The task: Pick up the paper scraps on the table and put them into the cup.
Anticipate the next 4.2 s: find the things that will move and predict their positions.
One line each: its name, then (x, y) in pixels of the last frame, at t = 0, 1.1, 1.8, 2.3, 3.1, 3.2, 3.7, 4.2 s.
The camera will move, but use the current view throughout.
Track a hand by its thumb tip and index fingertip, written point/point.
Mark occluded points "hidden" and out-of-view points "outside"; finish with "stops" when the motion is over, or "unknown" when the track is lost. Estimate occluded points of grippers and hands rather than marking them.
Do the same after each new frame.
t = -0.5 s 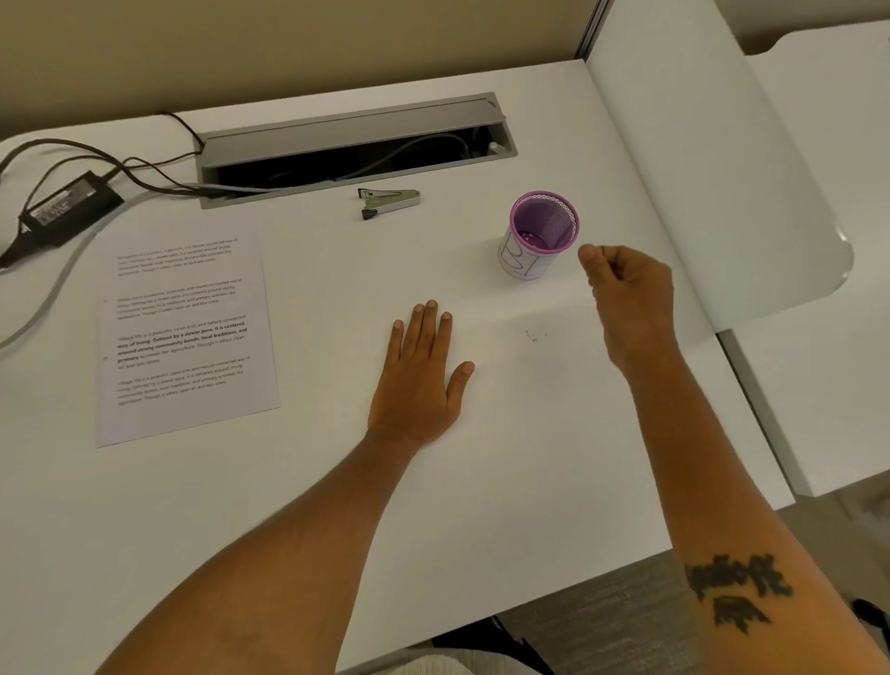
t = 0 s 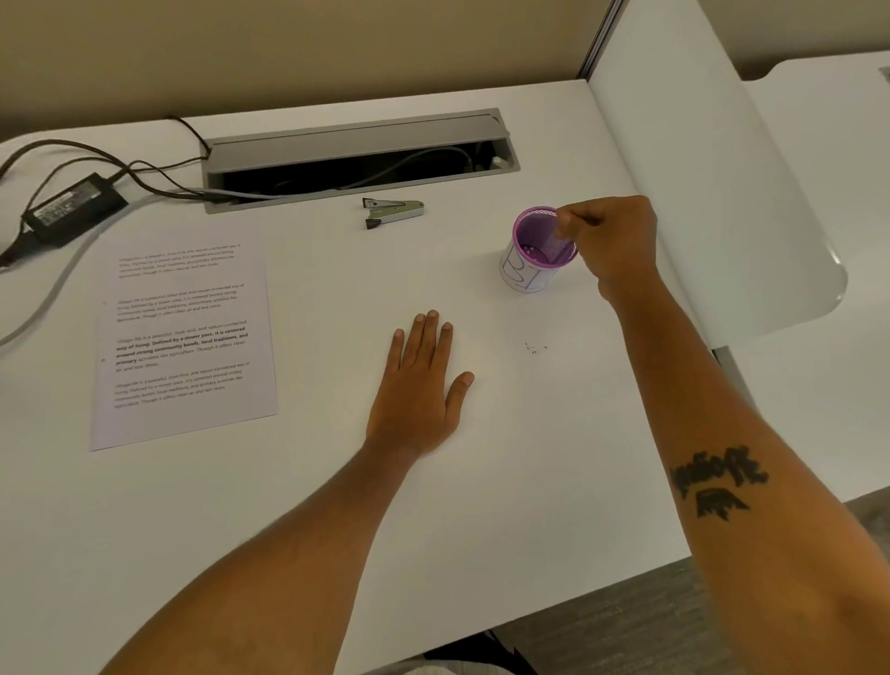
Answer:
cluster of tiny paper scraps: (537, 348) (537, 348) (517, 341) (514, 342) (549, 294) (564, 252) (559, 221) (556, 221)
right hand: (565, 219)/(561, 217) (522, 381)/(545, 347) (513, 345)/(520, 336) (520, 341)/(523, 344) (557, 297)/(562, 320) (572, 248)/(572, 270) (567, 224)/(562, 224) (573, 225)/(561, 217)

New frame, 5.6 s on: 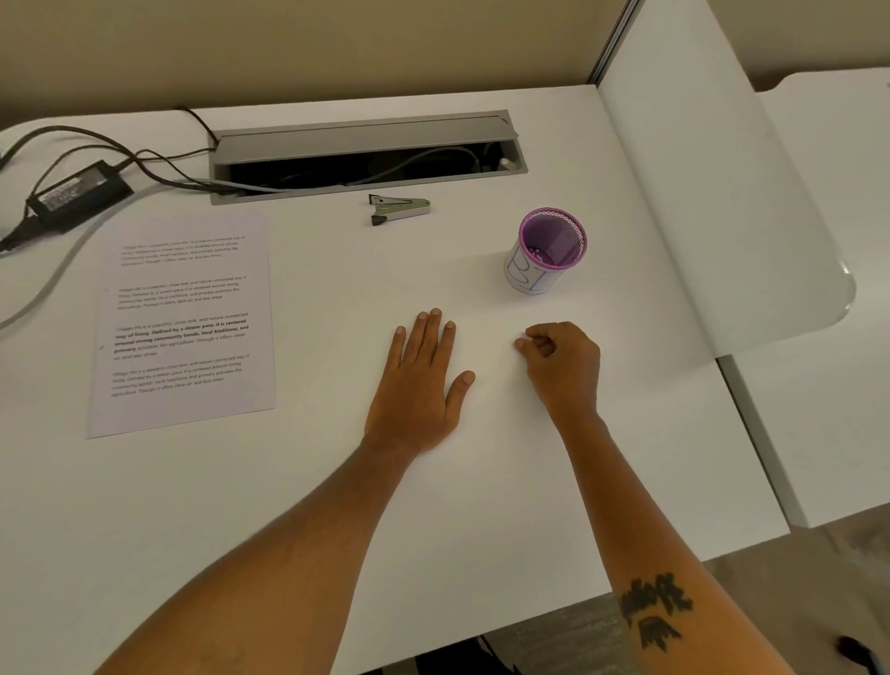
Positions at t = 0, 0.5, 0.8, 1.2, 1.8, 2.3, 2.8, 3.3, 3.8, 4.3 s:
tiny dark paper scrap: (519, 342) (519, 342) (519, 342) (519, 342) (519, 342) (519, 342) (509, 337) (506, 337) (528, 295) (552, 224)
right hand: (523, 342)/(528, 335) (528, 338)/(523, 342) (519, 349)/(524, 339) (564, 307)/(559, 316) (567, 229)/(565, 223) (528, 350)/(530, 343) (523, 335)/(521, 337) (519, 343)/(524, 340) (566, 316)/(564, 315) (574, 225)/(569, 227)

